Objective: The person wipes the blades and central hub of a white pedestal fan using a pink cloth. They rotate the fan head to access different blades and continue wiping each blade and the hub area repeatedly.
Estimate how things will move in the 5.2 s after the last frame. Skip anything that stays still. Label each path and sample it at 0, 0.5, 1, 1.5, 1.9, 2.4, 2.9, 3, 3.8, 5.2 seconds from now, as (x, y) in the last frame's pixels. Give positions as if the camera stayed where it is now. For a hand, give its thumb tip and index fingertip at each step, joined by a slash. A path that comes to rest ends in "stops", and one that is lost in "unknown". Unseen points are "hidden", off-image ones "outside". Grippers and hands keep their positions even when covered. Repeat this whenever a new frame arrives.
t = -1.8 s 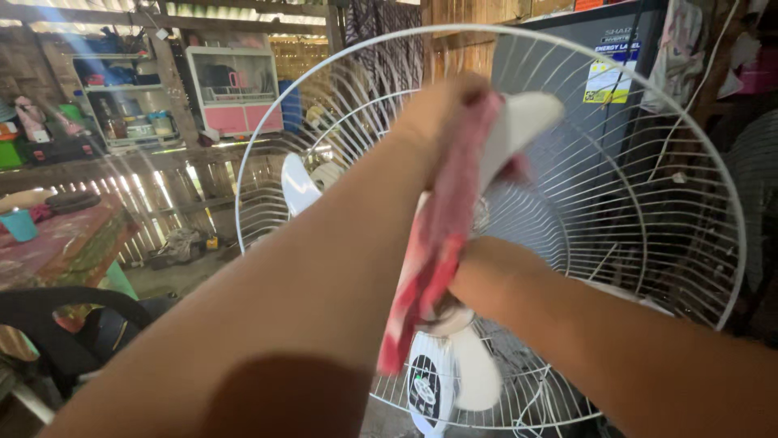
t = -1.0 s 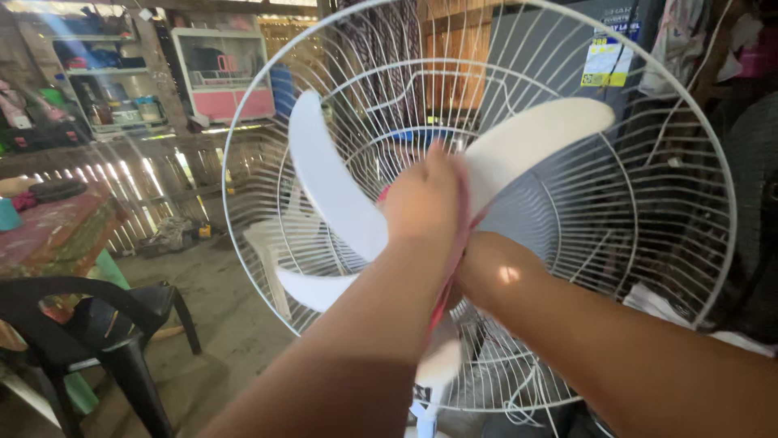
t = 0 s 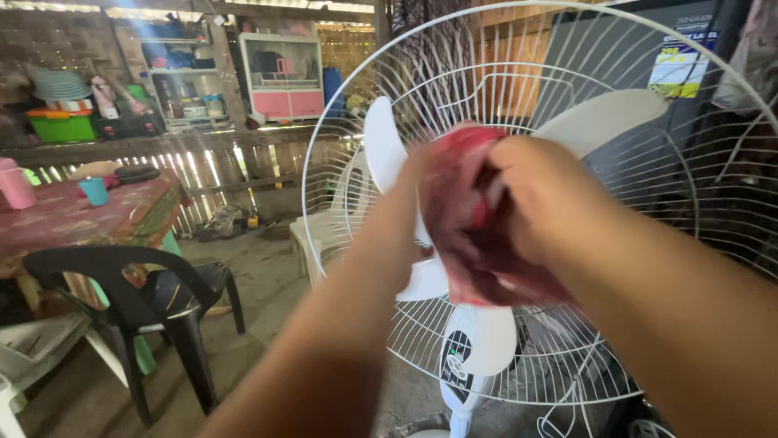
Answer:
pink cloth: (474, 219) (342, 253) (368, 145) (413, 232) (436, 228) (474, 77) (404, 161) (379, 161) (463, 198) (432, 204)
white five-blade fan rotor: (472, 249) (469, 256) (494, 272) (497, 274) (501, 279) (495, 282) (500, 269) (490, 256) (479, 242) (477, 268)
left hand: (371, 182)/(376, 178) (303, 218)/(327, 224) (337, 112)/(357, 119) (380, 160)/(412, 161) (411, 159)/(457, 157) (475, 72)/(435, 35) (396, 167)/(382, 150) (366, 179)/(351, 159) (488, 223)/(475, 198) (453, 222)/(443, 222)
right hand: (492, 160)/(455, 167) (437, 187)/(442, 164) (430, 201)/(445, 198) (422, 209)/(449, 192) (436, 187)/(448, 172) (436, 206)/(477, 160) (423, 223)/(435, 168) (476, 223)/(484, 198) (509, 219)/(490, 230) (473, 217)/(485, 231)

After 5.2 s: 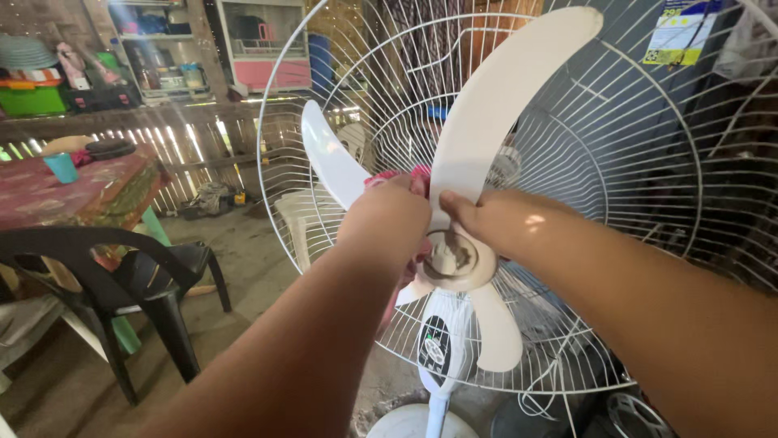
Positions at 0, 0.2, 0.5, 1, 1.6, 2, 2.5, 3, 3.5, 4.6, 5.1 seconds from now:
pink cloth: (401, 185) (436, 278) (462, 177) (430, 215) (382, 194) (424, 215) (424, 223) (418, 213) (408, 222) (369, 204) (384, 243)
white five-blade fan rotor: (452, 253) (463, 251) (459, 244) (458, 248) (453, 250) (457, 246) (457, 235) (451, 237) (452, 249) (455, 242) (446, 246)
left hand: (423, 205)/(414, 205) (424, 211)/(432, 214) (474, 207)/(458, 186) (442, 236)/(441, 211) (387, 201)/(388, 197) (463, 264)/(435, 220) (452, 260)/(441, 228) (463, 250)/(450, 230) (451, 253)/(436, 230) (396, 217)/(399, 214) (360, 183)/(402, 184)
right hand: (446, 199)/(460, 214) (456, 195)/(464, 221) (452, 187)/(437, 217) (444, 166)/(428, 193) (452, 155)/(431, 185) (464, 160)/(452, 186) (477, 147)/(454, 164) (453, 144)/(441, 169) (461, 161)/(472, 202) (496, 152)/(458, 172) (497, 155)/(464, 170)

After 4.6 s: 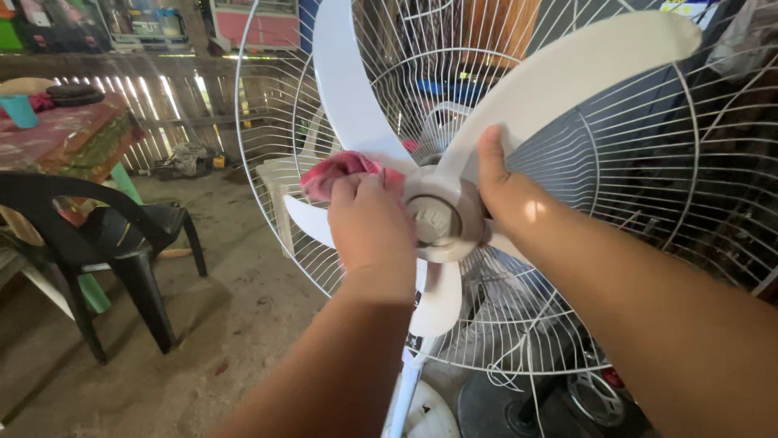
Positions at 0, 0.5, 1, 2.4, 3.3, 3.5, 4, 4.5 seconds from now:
pink cloth: (346, 174) (361, 216) (355, 252) outside outside (475, 11) outside (436, 209)
white five-blade fan rotor: (435, 219) (426, 223) (442, 236) (444, 237) (445, 237) (447, 242) (456, 241) (448, 243)
left hand: (375, 189)/(378, 186) (337, 150)/(383, 153) (342, 230)/(333, 220) outside outside outside outside (401, 155)/(406, 137)
right hand: (484, 125)/(443, 145) (485, 129)/(449, 143) (482, 133)/(454, 143) (437, 190)/(449, 182) (432, 197)/(452, 201) (439, 204)/(457, 209) (424, 157)/(466, 208) (451, 213)/(475, 223)

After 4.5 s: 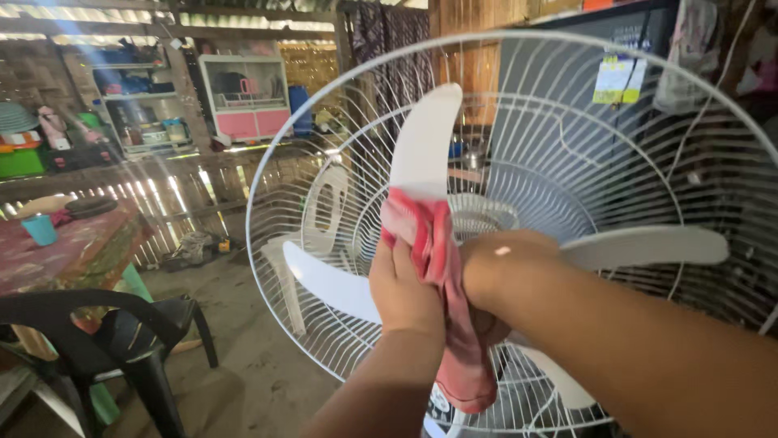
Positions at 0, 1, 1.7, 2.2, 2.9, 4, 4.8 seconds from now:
pink cloth: (444, 280) (443, 289) (466, 306) (444, 301) (492, 344) (438, 284) (447, 338)
white five-blade fan rotor: (459, 310) (462, 288) (454, 289) (439, 280) stops
left hand: (405, 237)/(407, 219) (421, 279)/(417, 260) (454, 311)/(419, 281) (415, 291)/(405, 271) (417, 296)/(411, 276) (430, 284)/(395, 265) (405, 292)/(389, 273)
right hand: (457, 283)/(481, 288) (493, 264)/(500, 278) (506, 315)/(499, 315) (489, 313)/(498, 335) (472, 298)/(476, 329) (455, 249)/(440, 297) (476, 238)/(453, 285)

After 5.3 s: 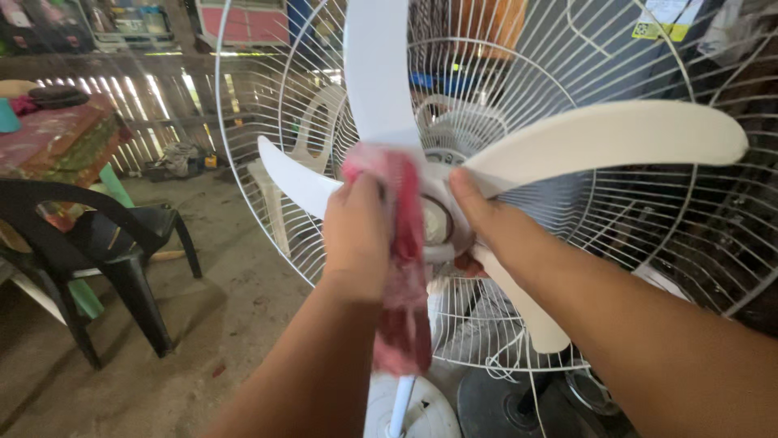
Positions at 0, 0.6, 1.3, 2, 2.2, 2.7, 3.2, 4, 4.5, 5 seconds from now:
pink cloth: (399, 243) (414, 249) (469, 288) (453, 286) (433, 246) (413, 219) (380, 256) (433, 239) (458, 162) (448, 140)
white five-blade fan rotor: (425, 219) (430, 221) (429, 217) (426, 219) (421, 220) (425, 213) (428, 214) (456, 226) (450, 217) (446, 228)
left hand: (374, 188)/(380, 194) (392, 207)/(392, 213) (446, 176)/(436, 182) (429, 219)/(429, 187) (404, 239)/(386, 208) (404, 215)/(376, 175) (344, 204)/(362, 198) (397, 182)/(412, 190) (453, 130)/(427, 105) (441, 87)/(451, 88)
right hand: (457, 173)/(436, 227) (462, 176)/(443, 237) (429, 180)/(403, 225) (465, 181)/(427, 207) (459, 185)/(436, 230) (455, 182)/(433, 237) (489, 192)/(437, 200) (428, 97)/(444, 104) (474, 90)/(446, 141) (489, 116)/(460, 155)

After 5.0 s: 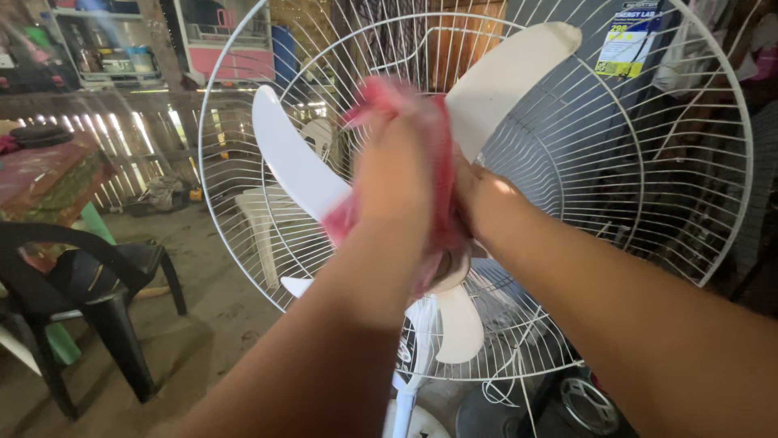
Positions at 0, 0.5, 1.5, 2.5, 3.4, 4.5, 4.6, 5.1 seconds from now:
pink cloth: (428, 170) (450, 216) (397, 151) (415, 255) (429, 280) (396, 223) (395, 190) (378, 238)
left hand: (418, 126)/(427, 126) (444, 102)/(442, 120) outside/(391, 19) (441, 82)/(469, 115) (474, 86)/(463, 82) (439, 183)/(433, 173) (431, 218)/(414, 199) (356, 200)/(371, 180)
right hand: (462, 149)/(439, 183) (483, 145)/(446, 174) (461, 150)/(444, 169) (464, 140)/(438, 170) (465, 162)/(442, 216) (467, 157)/(440, 213) (464, 161)/(443, 219) (481, 168)/(451, 219)

